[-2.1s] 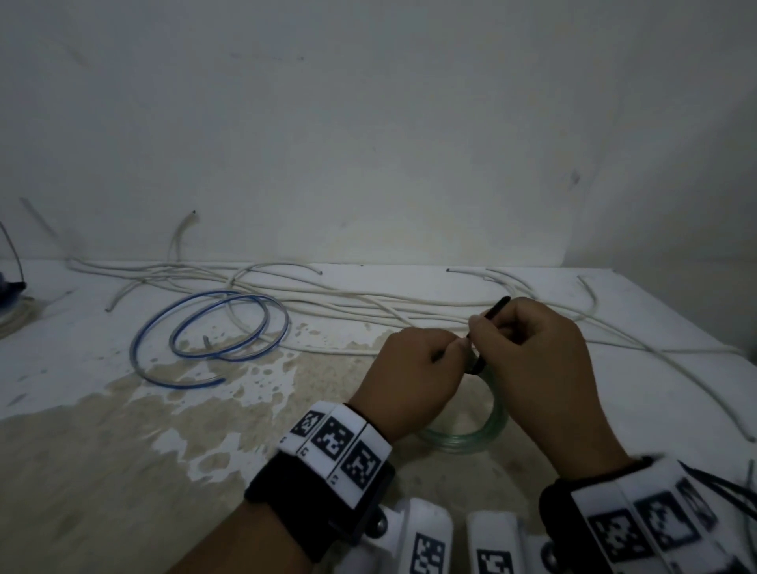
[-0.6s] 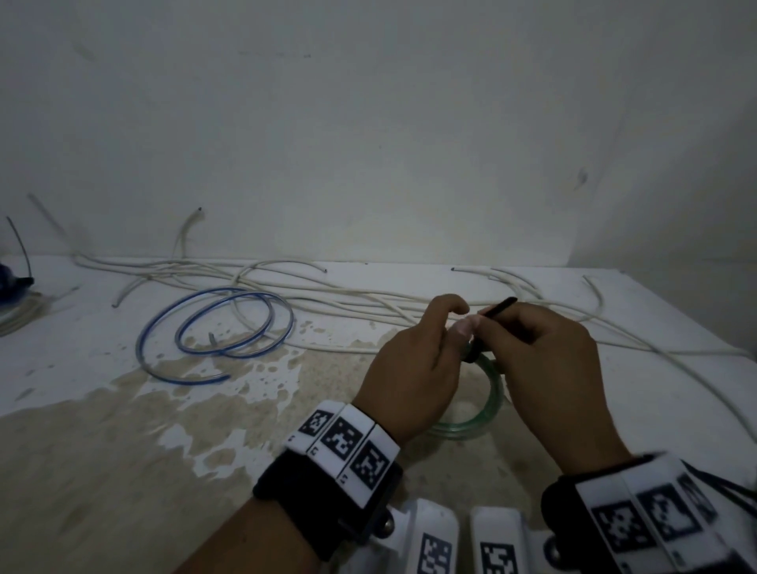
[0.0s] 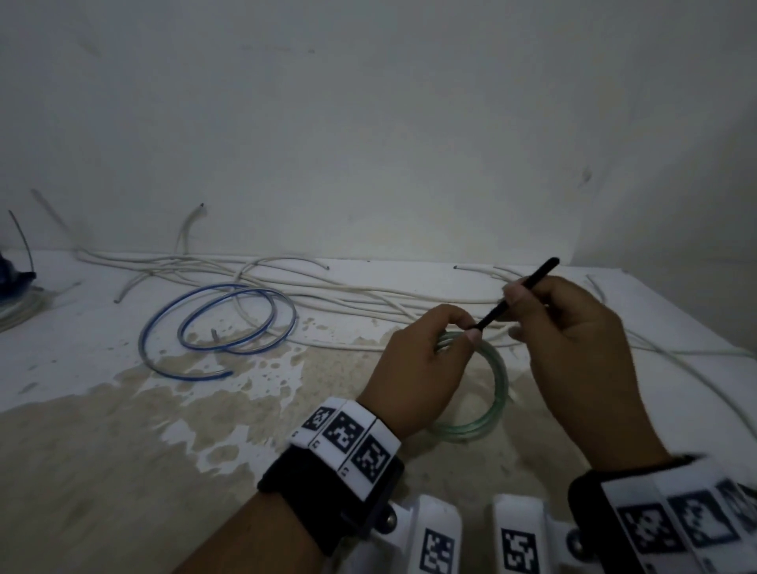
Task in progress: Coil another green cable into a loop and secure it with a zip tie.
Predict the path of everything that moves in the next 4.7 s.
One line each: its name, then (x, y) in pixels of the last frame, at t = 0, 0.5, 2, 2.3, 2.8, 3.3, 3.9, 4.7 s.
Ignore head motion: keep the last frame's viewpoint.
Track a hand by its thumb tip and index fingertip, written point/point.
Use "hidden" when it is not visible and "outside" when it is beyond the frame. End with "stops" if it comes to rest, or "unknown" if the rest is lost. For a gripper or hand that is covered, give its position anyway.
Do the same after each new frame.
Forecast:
green cable coil: (487, 408) (498, 423) (451, 433) (350, 440) (88, 448) outside outside outside
black zip tie: (516, 293) (502, 323) (454, 340) (328, 331) outside outside outside outside
left hand: (475, 328)/(476, 336) (466, 331)/(464, 347) (433, 339)/(435, 341) (310, 351)/(307, 351) outside/(7, 369) outside outside outside
right hand: (506, 287)/(497, 302) (480, 327)/(477, 323) (430, 348)/(425, 347) (301, 357)/(289, 358) (14, 399)/outside outside (72, 317)/(60, 324) (96, 340)/(88, 350)

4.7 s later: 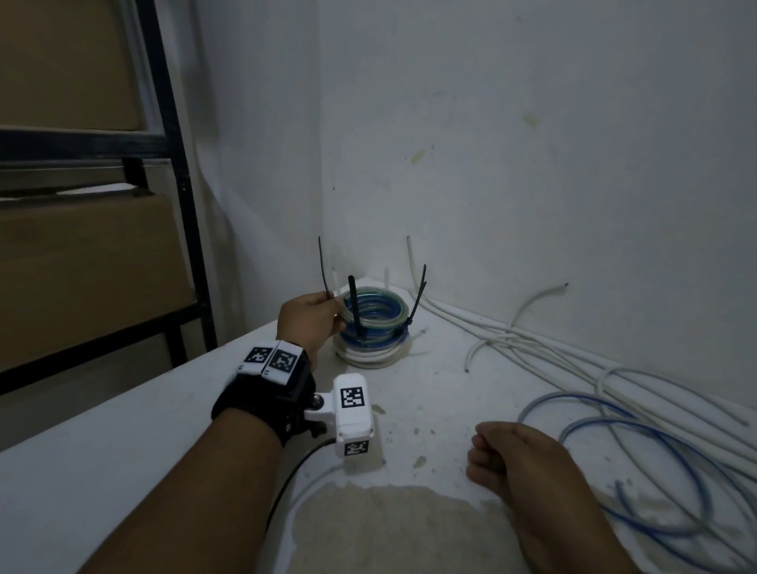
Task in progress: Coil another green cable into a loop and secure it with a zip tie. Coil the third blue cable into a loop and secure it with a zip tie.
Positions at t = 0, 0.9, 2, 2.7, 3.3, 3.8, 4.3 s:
blue cable: (651, 462) (651, 462) (651, 462) (677, 489) hidden outside hidden
left hand: (339, 304)/(342, 294) (339, 306)/(340, 302) (407, 324)/(407, 340) outside/(613, 566) unknown
right hand: (477, 428)/(469, 438) (480, 428)/(468, 435) (608, 480)/(661, 505) outside unknown

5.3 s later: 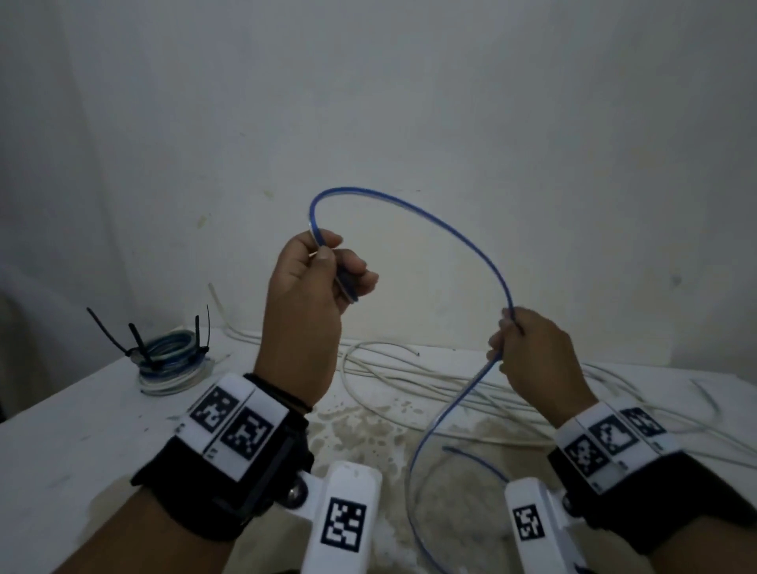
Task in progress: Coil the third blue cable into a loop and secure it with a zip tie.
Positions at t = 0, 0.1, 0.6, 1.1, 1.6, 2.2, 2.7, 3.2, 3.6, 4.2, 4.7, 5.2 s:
blue cable: (485, 260) (497, 254) (476, 286) (500, 299) (450, 431) (424, 381) (418, 375) (438, 391) (438, 390) (429, 345) (402, 303) (453, 398)
left hand: (322, 248)/(343, 244) (328, 247)/(352, 243) (318, 267)/(336, 262) (319, 291)/(336, 290) (370, 341)/(390, 346) (412, 386)/(430, 393) (404, 377)/(429, 386) (412, 366)/(423, 409) (397, 324)/(418, 356) (370, 299)/(387, 316) (323, 279)/(332, 285) (366, 332)/(373, 337)
right hand: (504, 324)/(497, 317) (515, 314)/(509, 283) (497, 392)/(491, 369) (516, 356)/(519, 350) (488, 348)/(492, 391) (425, 293)/(433, 332) (426, 289)/(428, 323) (463, 302)/(462, 336) (433, 315)/(415, 310) (456, 327)/(446, 323) (482, 415)/(457, 390) (488, 368)/(475, 399)

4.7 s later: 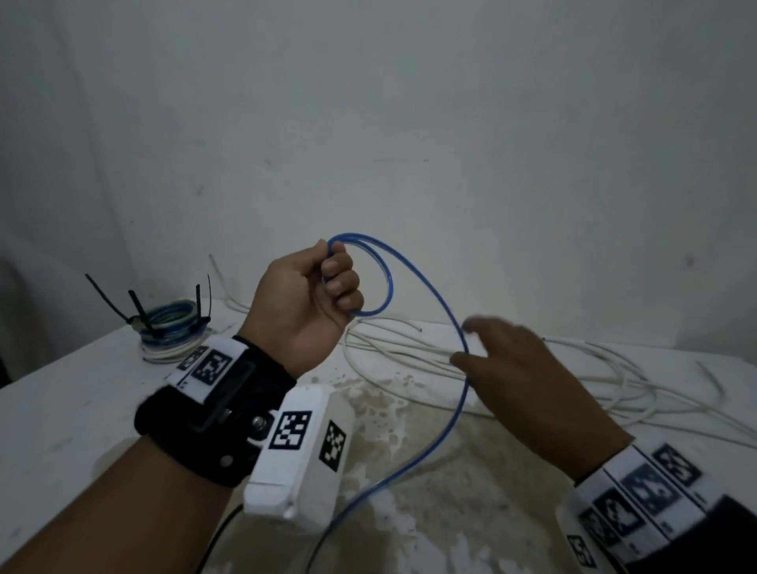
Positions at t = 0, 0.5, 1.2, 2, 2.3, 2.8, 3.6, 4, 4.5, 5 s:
blue cable: (408, 272) (457, 370) (433, 347) (421, 346) (423, 349) (431, 337) (470, 336) (503, 359) (563, 341) (599, 333)
left hand: (326, 244)/(336, 250) (370, 302)/(378, 306) (400, 308)/(413, 317) (411, 333)/(438, 362) (406, 318)/(452, 368) (443, 334)/(479, 372) (456, 338)/(470, 329) (486, 315)/(505, 296) (488, 349)/(505, 330) (496, 429)/(491, 420)
right hand: (485, 388)/(462, 363) (495, 341)/(480, 372) (427, 355)/(435, 390) (416, 340)/(422, 373) (428, 340)/(427, 374) (445, 350)/(439, 387) (476, 342)/(456, 362) (542, 322)/(517, 343) (613, 296)/(597, 307) (672, 291)/(650, 291)

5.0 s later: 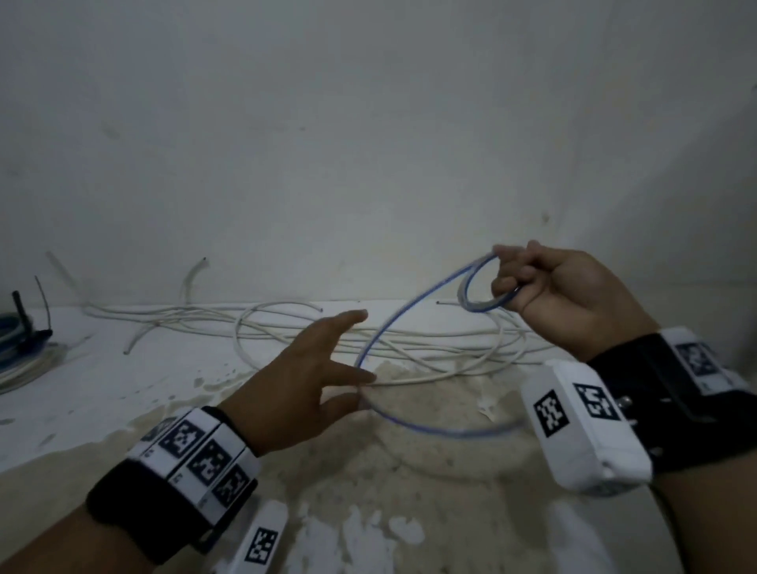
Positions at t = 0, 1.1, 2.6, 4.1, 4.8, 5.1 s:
blue cable: (464, 290) (393, 339) (411, 351) (501, 443) (507, 454) (505, 452)
left hand: (374, 398)/(376, 389) (387, 321)/(386, 311) (365, 331)/(392, 336) (466, 381)/(486, 395) (478, 413)/(509, 405) (482, 418)/(506, 421)
right hand: (517, 244)/(500, 246) (387, 341)/(368, 351) (443, 327)/(409, 326) (688, 447)/(685, 463) outside outside

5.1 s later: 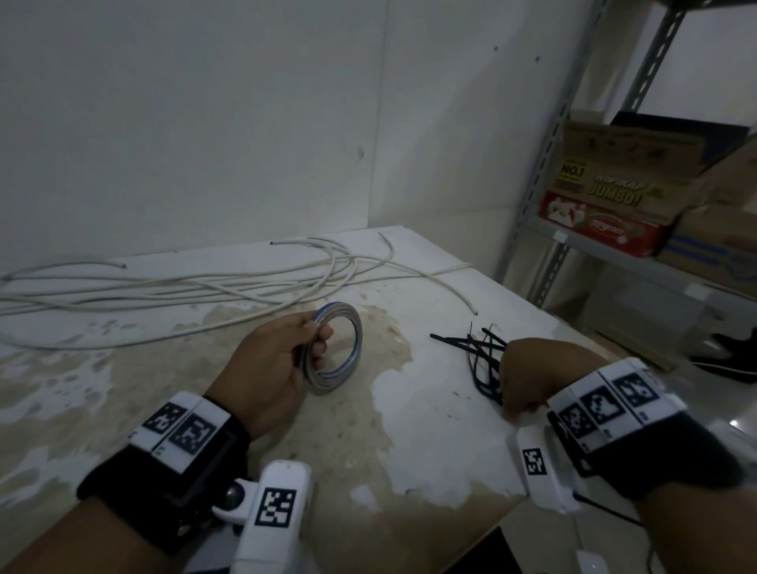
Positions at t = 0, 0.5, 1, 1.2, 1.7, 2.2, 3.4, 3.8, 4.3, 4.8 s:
blue cable: (334, 347) (294, 321) (260, 303) (260, 305) (245, 316) (258, 336) (274, 349) (276, 352) (274, 342) (283, 326)
black zip tie: hidden (422, 264) (265, 302) (232, 277) (209, 274) (214, 283) (266, 279) (270, 285) (262, 282) (275, 305)
left hand: (312, 325)/(330, 320) (272, 307)/(290, 290) (235, 299)/(214, 267) (236, 299)/(251, 275) (222, 291)/(233, 273) (230, 290)/(226, 268) (245, 296)/(266, 288) (248, 297)/(263, 280) (243, 293)/(260, 279) (253, 294)/(273, 291)
right hand: (507, 417)/(521, 405) (434, 273)/(448, 298) (297, 321)/(302, 338) (270, 312)/(258, 317) (254, 293)/(246, 289) (247, 306)/(245, 296) (273, 270)/(265, 260) (271, 282)/(265, 276) (267, 273)/(266, 271) (264, 277)/(261, 275)

